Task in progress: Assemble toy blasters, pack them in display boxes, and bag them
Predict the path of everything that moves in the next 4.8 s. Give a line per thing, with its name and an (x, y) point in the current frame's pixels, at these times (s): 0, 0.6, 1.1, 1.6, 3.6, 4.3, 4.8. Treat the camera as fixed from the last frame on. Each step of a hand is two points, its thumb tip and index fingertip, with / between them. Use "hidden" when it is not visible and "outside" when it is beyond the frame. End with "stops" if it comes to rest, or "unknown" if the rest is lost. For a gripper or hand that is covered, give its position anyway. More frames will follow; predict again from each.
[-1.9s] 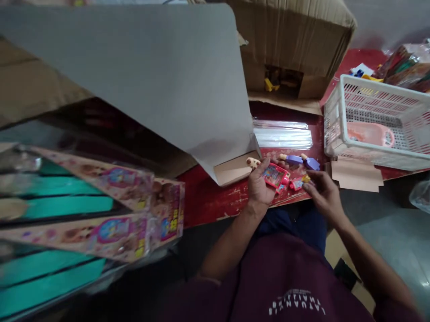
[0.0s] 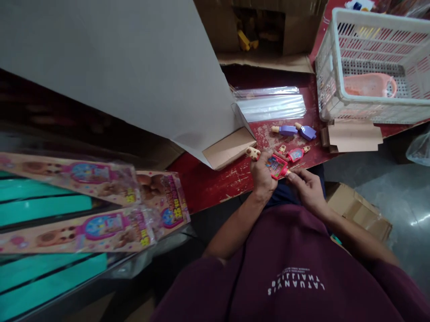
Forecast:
red toy blaster with bear tip: (276, 165) (275, 168) (271, 169) (265, 175) (236, 175) stops
red toy blaster with bear tip: (280, 156) (280, 156) (280, 156) (280, 156) (267, 148) (261, 153) (261, 167)
clear candy tube with yellow cap: (291, 175) (288, 178) (284, 180) (279, 185) (251, 175) stops
clear candy tube with yellow cap: hidden hidden hidden hidden hidden (287, 164) (286, 175)
clear candy tube with yellow cap: hidden hidden hidden hidden hidden (298, 175) (290, 195)
left hand: (272, 151)/(270, 154) (272, 152)/(268, 157) (269, 155)/(266, 157) (263, 161)/(260, 163) (272, 154)/(267, 144) (258, 139)/(260, 139) (256, 154)/(258, 151)
right hand: (288, 172)/(287, 176) (288, 174)/(286, 184) (284, 174)/(278, 189) (279, 175)/(278, 193) unknown

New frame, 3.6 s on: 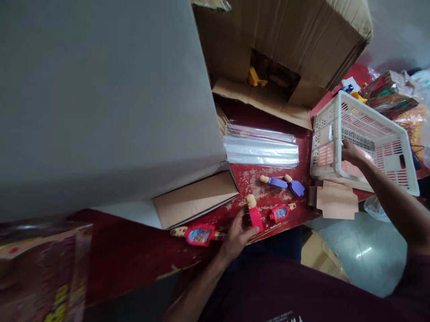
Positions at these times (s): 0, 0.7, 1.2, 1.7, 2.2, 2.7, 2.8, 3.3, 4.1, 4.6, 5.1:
red toy blaster with bear tip: (255, 217) outside outside (256, 313) (260, 308) (258, 278) (258, 279) (265, 280) (264, 214) (253, 211) (253, 211)
red toy blaster with bear tip: (279, 213) (279, 213) (279, 213) (279, 213) (279, 213) (279, 213) (279, 213) (279, 213) (279, 213) (287, 211) (282, 244)
clear candy tube with yellow cap: hidden (282, 274) (277, 287) (274, 281) (275, 269) (270, 262) (268, 258) (273, 268) (248, 240) (234, 224) (234, 224)
clear candy tube with yellow cap: hidden (296, 306) outside (297, 288) (282, 301) (285, 276) (274, 284) (288, 278) (279, 255) (298, 258) (292, 268)
left hand: (258, 225)/(253, 204) (256, 260)/(258, 251) (248, 282)/(250, 266) (251, 267)/(252, 258) (255, 273)/(252, 262) (254, 255)/(252, 248) (253, 254)/(251, 249) (263, 260)/(262, 251) (272, 214)/(265, 207) (287, 226)/(287, 204) (288, 232)/(285, 232)

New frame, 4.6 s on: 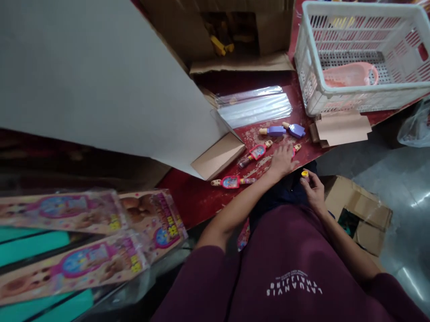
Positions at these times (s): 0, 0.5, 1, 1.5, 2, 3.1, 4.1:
red toy blaster with bear tip: (292, 151) (283, 164) (278, 172) (278, 173) (277, 174) (273, 180) (270, 173)
clear candy tube with yellow cap: (306, 175) (297, 178) (292, 183) (290, 185) (290, 185) (286, 189) (280, 184)
left hand: (294, 160)/(289, 143) (281, 148)/(281, 152) (276, 158)/(273, 160) (276, 158)/(274, 161) (276, 158)/(275, 162) (265, 157)/(268, 169) (269, 158)/(266, 159)
right hand: (301, 179)/(304, 172) (295, 183)/(297, 173) (291, 187)/(292, 175) (288, 188)/(287, 177) (286, 186)/(285, 180) (282, 194)/(284, 179) (276, 185)/(274, 181)

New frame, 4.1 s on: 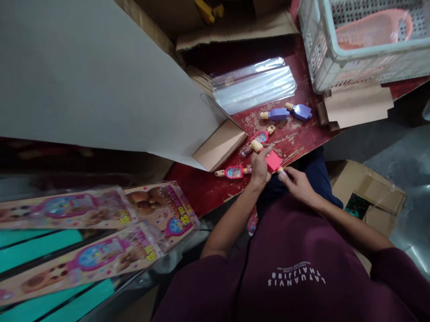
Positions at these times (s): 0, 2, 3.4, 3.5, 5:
red toy blaster with bear tip: (273, 162) (268, 146) stops
purple toy blaster: (278, 115) (268, 83) (289, 186) (292, 188) (285, 186)
clear candy tube with yellow cap: (284, 174) hidden (251, 157) stops
left hand: (271, 145)/(268, 146) (274, 87)/(273, 97) (294, 193)/(295, 183) (293, 191)/(295, 181) (289, 192)/(288, 184)

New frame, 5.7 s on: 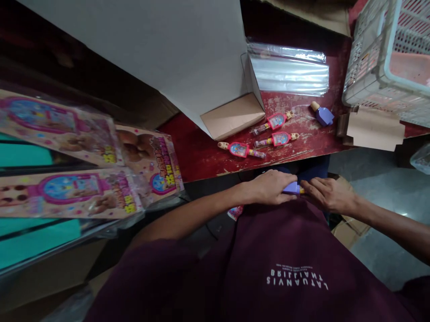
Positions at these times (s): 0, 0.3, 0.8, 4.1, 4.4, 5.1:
purple toy blaster: (291, 188) (292, 191) (291, 191) (310, 122) stops
red toy blaster with bear tip: hidden hidden hidden (280, 137) (297, 126) (301, 146)
red toy blaster with bear tip: hidden hidden hidden (283, 125) (300, 116) (299, 117)
clear candy tube with yellow cap: (304, 190) (303, 190) (303, 191) (315, 138) stops
left hand: (295, 198)/(291, 188) (287, 191)/(290, 186) (294, 200)/(291, 190) (280, 133)/(277, 127) (302, 126)/(303, 123) (311, 137)/(309, 129)
right hand: (306, 193)/(298, 186) (298, 186)/(306, 198) (305, 197)/(298, 188) (366, 97)/(372, 98) unknown

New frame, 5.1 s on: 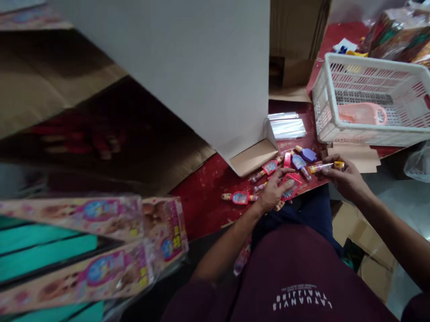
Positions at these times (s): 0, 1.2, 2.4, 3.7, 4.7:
red toy blaster with bear tip: (290, 188) (291, 246) (287, 234) (285, 229) (286, 225)
clear candy tube with yellow cap: (317, 168) (307, 237) (304, 227) (300, 222) (301, 220)
clear candy tube with yellow cap: (336, 165) (320, 237) (320, 230) (316, 224) (313, 222)
left hand: (295, 180)/(293, 172) (303, 253)/(300, 240) (298, 239)/(297, 230) (299, 234)/(293, 230) (298, 233)/(291, 226)
right hand: (322, 169)/(325, 162) (310, 244)/(307, 239) (312, 229)/(301, 226) (307, 225)/(299, 218) (304, 225)/(300, 220)

